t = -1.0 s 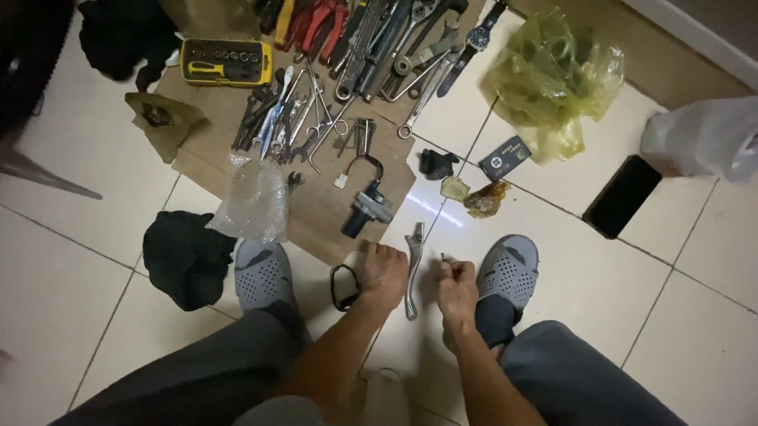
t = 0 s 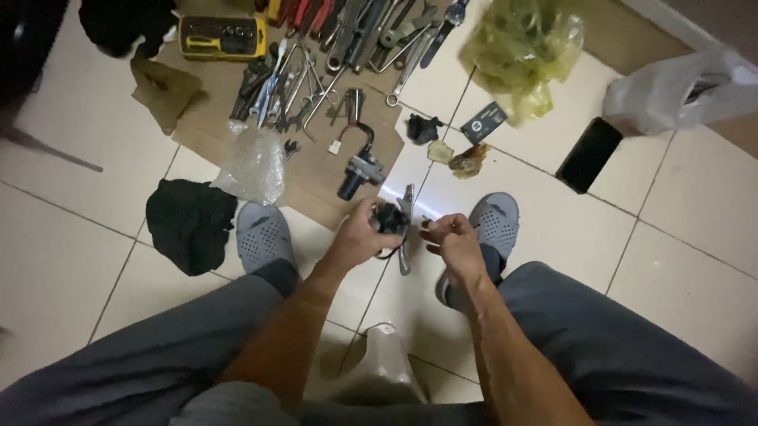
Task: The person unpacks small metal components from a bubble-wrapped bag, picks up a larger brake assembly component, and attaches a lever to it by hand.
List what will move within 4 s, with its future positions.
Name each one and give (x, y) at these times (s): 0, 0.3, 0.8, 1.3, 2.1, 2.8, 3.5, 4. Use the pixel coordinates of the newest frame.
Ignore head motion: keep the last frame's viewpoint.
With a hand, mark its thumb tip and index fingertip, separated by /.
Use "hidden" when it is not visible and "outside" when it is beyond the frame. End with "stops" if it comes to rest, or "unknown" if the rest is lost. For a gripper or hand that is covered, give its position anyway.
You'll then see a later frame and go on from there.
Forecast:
black brake assembly with cable: (390, 220) (419, 181) (362, 189) (329, 185) (358, 192) (389, 226) (380, 214) (384, 225)
silver brake lever: (406, 231) (406, 231) (407, 215) (408, 215) (507, 72) (506, 144) (480, 167) (474, 180)
small dark bolt: (426, 222) hidden hidden hidden (394, 272) stops
left hand: (405, 242)/(381, 202) (427, 210)/(418, 158) (368, 223)/(362, 160) (327, 207)/(337, 166) (352, 253)/(381, 132) (395, 299)/(432, 184) (373, 282)/(429, 166) (387, 286)/(423, 187)
right hand: (431, 222)/(433, 225) (451, 185)/(456, 187) (394, 240)/(393, 234) (393, 223)/(409, 227) (521, 93)/(517, 67) (552, 153)/(553, 145) (533, 183)/(536, 172) (498, 216)/(510, 186)

